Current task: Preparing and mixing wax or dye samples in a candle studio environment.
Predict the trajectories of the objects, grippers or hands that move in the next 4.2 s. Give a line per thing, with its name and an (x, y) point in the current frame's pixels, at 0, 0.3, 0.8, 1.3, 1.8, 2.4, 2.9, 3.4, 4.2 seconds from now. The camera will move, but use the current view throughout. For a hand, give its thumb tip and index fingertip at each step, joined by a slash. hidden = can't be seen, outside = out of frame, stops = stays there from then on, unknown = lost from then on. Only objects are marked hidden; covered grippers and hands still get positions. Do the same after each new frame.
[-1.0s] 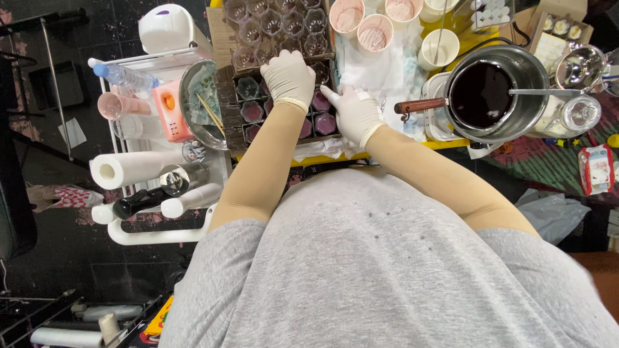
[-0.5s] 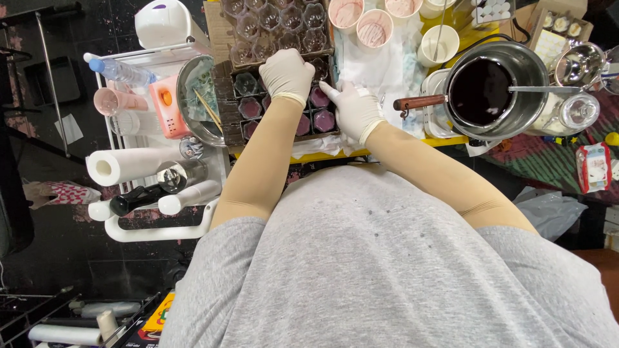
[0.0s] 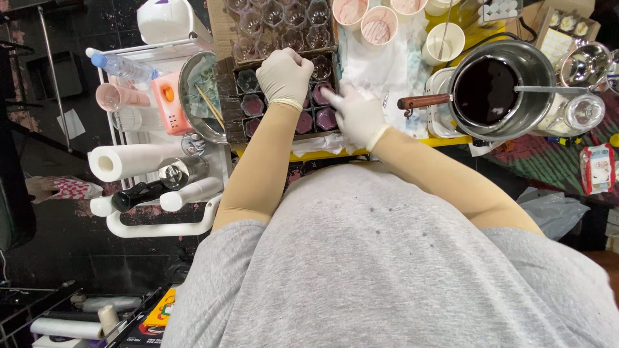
dark wax-coated divider strip: hidden (312, 106) (311, 105) (309, 104) (302, 102) (300, 103) (285, 92) (296, 89) (232, 73)
left hand: (306, 61)/(300, 66) (306, 61)/(301, 67) (299, 67)/(293, 73) (298, 78)/(294, 82) (296, 95)/(291, 93) (291, 97)/(288, 95) (248, 80)/(251, 82) (261, 86)/(264, 78) (258, 105)/(217, 69)
right hand: (341, 111)/(323, 88) (343, 119)/(322, 105) (339, 119)/(319, 103) (342, 100)/(321, 78) (316, 110)/(305, 90) (333, 108)/(323, 91) (336, 105)/(329, 92) (329, 120)/(324, 121) (333, 113)/(332, 108)

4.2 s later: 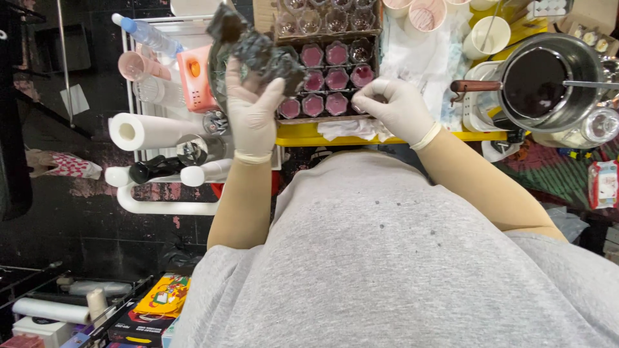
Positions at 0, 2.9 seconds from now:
dark wax-coated divider strip: (257, 49) (405, 33)
left hand: (281, 85)/(242, 44) (393, 78)/(400, 16)

